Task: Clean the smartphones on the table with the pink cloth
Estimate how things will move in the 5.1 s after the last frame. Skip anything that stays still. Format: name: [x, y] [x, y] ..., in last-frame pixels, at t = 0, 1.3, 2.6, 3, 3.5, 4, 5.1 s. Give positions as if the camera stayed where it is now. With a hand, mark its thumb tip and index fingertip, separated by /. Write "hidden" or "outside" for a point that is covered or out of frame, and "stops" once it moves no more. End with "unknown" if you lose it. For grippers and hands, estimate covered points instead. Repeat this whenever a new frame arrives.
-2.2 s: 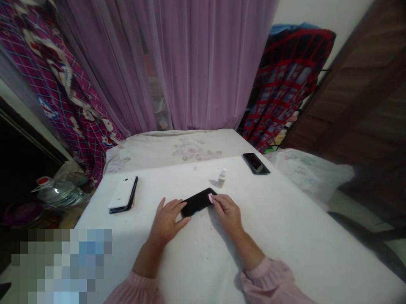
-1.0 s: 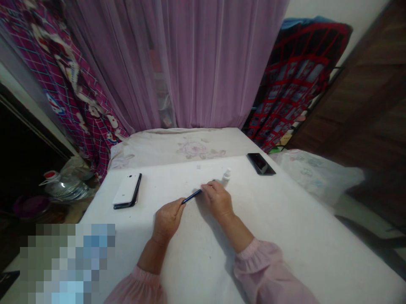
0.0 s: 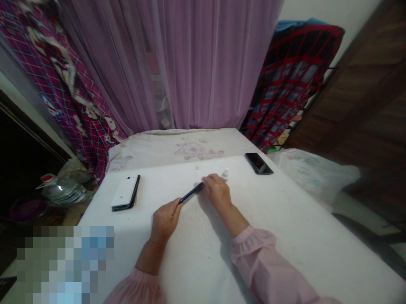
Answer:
blue smartphone with white ring: [192, 192] [188, 192] [183, 196] [181, 198] [183, 199] [192, 202] [195, 200]
small pink cloth: [204, 180] hidden [195, 201] [195, 206] [200, 203] hidden hidden
left hand: [180, 205]/[182, 199] [175, 199]/[176, 195] [176, 194]/[177, 188] [169, 196]/[169, 191] [169, 197]/[169, 193] [180, 205]/[180, 201] [183, 207]/[184, 202]

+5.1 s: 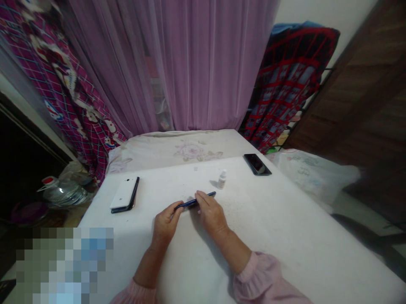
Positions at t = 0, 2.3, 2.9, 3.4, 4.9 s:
blue smartphone with white ring: [193, 202] [190, 201] [197, 214] stops
left hand: [181, 209]/[183, 203] [179, 207]/[180, 204] [184, 212]/[185, 208] [194, 224]/[188, 206] [191, 226]/[185, 208]
right hand: [200, 207]/[193, 195] [218, 197]/[213, 194] [215, 196]/[210, 194] [213, 198]/[209, 198] [217, 206]/[211, 205]

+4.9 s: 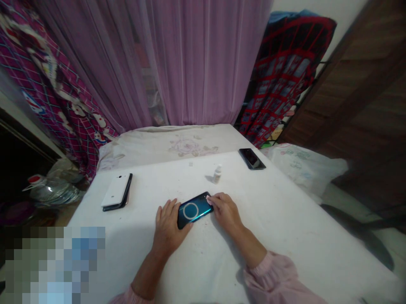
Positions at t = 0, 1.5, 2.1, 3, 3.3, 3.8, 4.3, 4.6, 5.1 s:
small pink cloth: [209, 199] [213, 204] [213, 201] [197, 214] [210, 207] [197, 196] [199, 206] [194, 200] [192, 201]
right hand: [212, 201]/[206, 200] [216, 205]/[210, 205] [215, 203]/[209, 203] [201, 216]/[196, 219] [212, 209]/[207, 213] [198, 197]/[196, 201] [201, 206]/[197, 211] [195, 201]/[193, 205] [193, 201]/[191, 205]

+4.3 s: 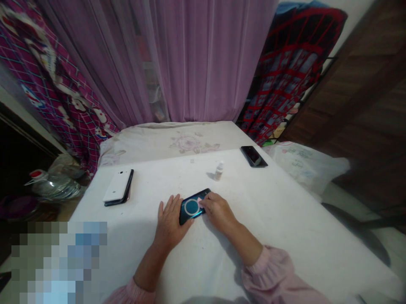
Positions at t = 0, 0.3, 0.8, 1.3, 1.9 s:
small pink cloth: [200, 203] [195, 197] [193, 198] [194, 204] [210, 200]
right hand: [203, 203]/[199, 207] [196, 197]/[194, 201] [194, 197]/[192, 201] [194, 203]/[192, 209] [211, 201]/[206, 205]

